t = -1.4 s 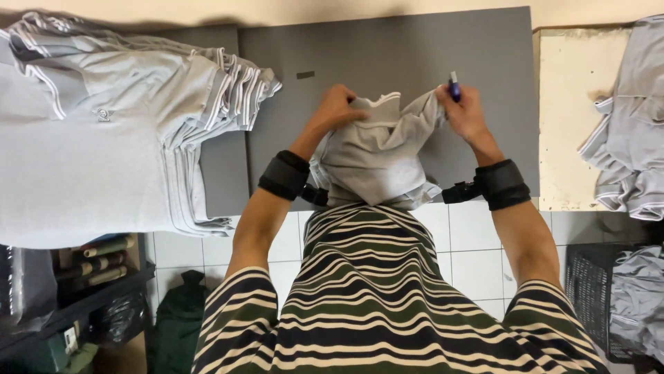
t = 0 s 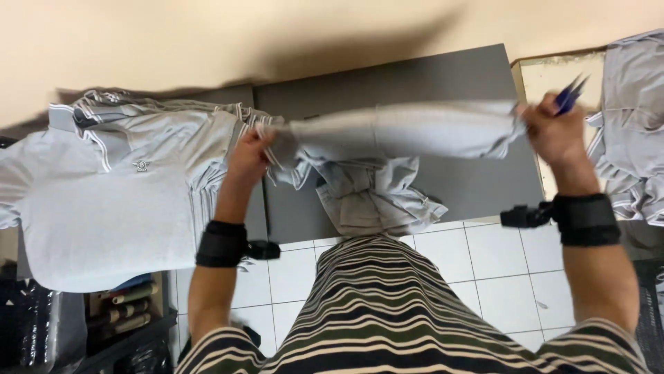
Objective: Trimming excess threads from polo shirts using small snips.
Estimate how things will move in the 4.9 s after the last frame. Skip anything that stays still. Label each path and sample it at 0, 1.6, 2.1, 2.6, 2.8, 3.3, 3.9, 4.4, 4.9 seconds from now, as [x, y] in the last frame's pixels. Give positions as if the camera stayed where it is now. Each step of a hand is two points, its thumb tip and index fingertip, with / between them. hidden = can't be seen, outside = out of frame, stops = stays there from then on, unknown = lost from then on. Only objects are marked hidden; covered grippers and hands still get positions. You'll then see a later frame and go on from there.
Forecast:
grey polo shirt: [384, 156] [283, 100] [336, 128] [376, 149] [374, 147] [374, 138] [392, 127] [402, 122] [412, 122]
blue thread snips: [568, 97] hidden hidden hidden [463, 128] [459, 168] [484, 111] [502, 99] [521, 91]
left hand: [268, 132]/[272, 129] [69, 38]/[44, 26] unknown

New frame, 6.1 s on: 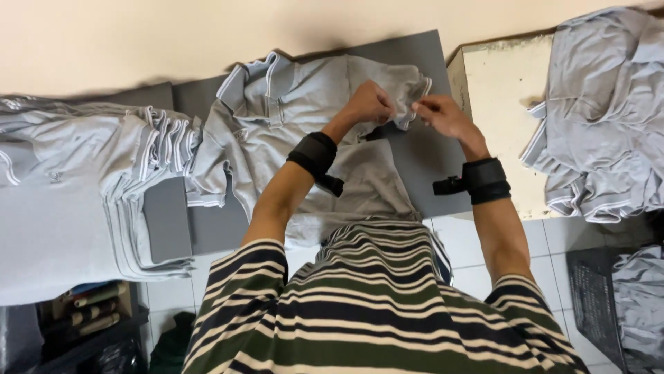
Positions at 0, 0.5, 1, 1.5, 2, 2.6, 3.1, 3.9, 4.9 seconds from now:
grey polo shirt: [311, 151] [310, 151] [302, 146] [299, 150] [303, 150] [308, 148] [315, 150] [316, 147] [320, 139]
blue thread snips: [427, 106] [418, 118] [414, 106] [415, 106] [419, 106] [407, 120] [414, 122] [436, 94] [436, 84]
left hand: [391, 113]/[390, 113] [395, 116]/[398, 105] [400, 107]/[402, 96] [397, 107]/[394, 94] [389, 116]/[387, 105] [264, 294]/[246, 278] [369, 138]/[358, 145] [409, 81]/[408, 94] [420, 72]/[420, 86]
right hand: [414, 106]/[416, 110] [409, 128]/[407, 117] [405, 118]/[405, 114] [404, 114]/[404, 109] [408, 113]/[410, 107] [401, 128]/[402, 116] [408, 127]/[407, 120] [430, 100]/[437, 93] [430, 86]/[431, 89]

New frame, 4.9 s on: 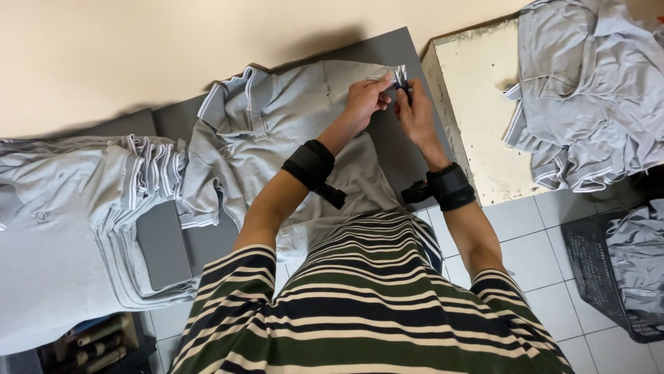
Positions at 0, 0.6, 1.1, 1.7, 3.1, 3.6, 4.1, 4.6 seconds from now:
blue thread snips: [405, 85] [402, 89] [398, 89] [399, 91] [431, 94] [409, 105] [398, 104] [427, 94]
right hand: [399, 88]/[401, 90] [407, 81]/[396, 87] [390, 94]/[394, 89] [391, 90]/[400, 85] [417, 81]/[416, 87] [401, 97]/[403, 83] [395, 93]/[398, 89] [409, 85]/[408, 85]

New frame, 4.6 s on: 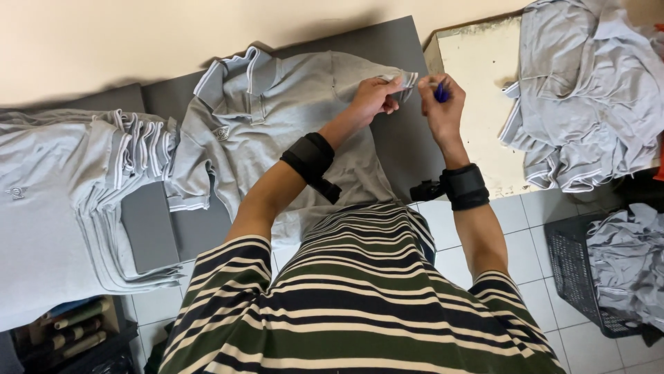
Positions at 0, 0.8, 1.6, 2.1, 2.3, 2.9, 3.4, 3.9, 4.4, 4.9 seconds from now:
blue thread snips: [441, 91] [444, 102] [423, 98] [427, 100] [422, 95] [415, 95] [415, 95] [413, 94] [422, 91] [482, 91]
right hand: [423, 80]/[422, 80] [432, 89]/[430, 94] [409, 89]/[411, 85] [417, 99]/[425, 86] [412, 100]/[422, 93] [405, 98]/[417, 99] [404, 96]/[414, 98] [403, 96]/[414, 101] [407, 86]/[417, 71] [474, 76]/[474, 101]

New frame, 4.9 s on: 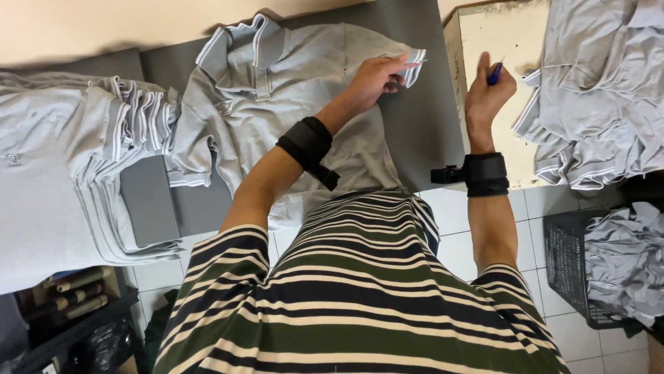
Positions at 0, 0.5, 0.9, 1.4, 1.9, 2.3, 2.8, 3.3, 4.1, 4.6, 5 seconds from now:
blue thread snips: [495, 73] [422, 97] [435, 92] [427, 92] [409, 101] [419, 76] [418, 75] [438, 67] [424, 74] [447, 73] [430, 78]
left hand: [402, 56]/[413, 68] [402, 61]/[408, 71] [402, 56]/[409, 69] [406, 60]/[410, 75] [403, 58]/[406, 71] [400, 57]/[404, 69] [400, 58]/[404, 72] [401, 56]/[410, 69] [403, 58]/[412, 71] [398, 55]/[407, 65] [407, 62]/[389, 68]
right hand: [487, 57]/[486, 84] [413, 72]/[413, 61] [426, 79]/[432, 78] [421, 76]/[417, 58] [409, 89]/[414, 71] [414, 84]/[423, 73] [410, 77]/[420, 72] [429, 68]/[428, 66] [423, 65]/[411, 78] [424, 65]/[431, 64] [412, 74]/[417, 80]

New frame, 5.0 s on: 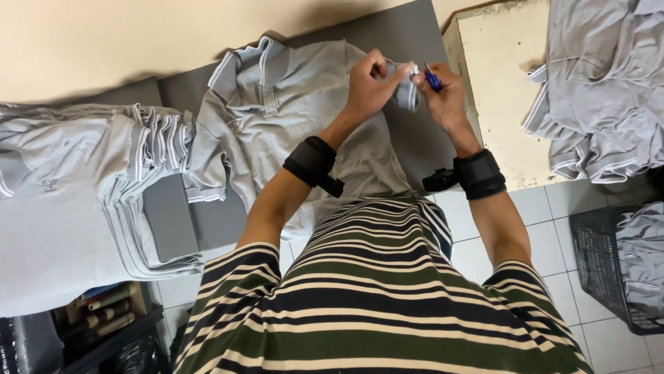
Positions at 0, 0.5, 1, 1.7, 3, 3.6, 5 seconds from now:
blue thread snips: [432, 78] [481, 62] [448, 71] [421, 94] [441, 89] [426, 97] [419, 98]
left hand: [406, 64]/[389, 71] [405, 83]/[405, 83] [403, 80]/[407, 80] [401, 87]/[405, 83] [399, 93]/[405, 85] [404, 98]/[408, 89] [400, 98]/[411, 65]
right hand: [413, 76]/[418, 81] [455, 54]/[444, 66] [446, 70]/[441, 61] [420, 99]/[420, 78] [435, 85]/[432, 75] [418, 100]/[420, 83] [415, 107]/[420, 85]

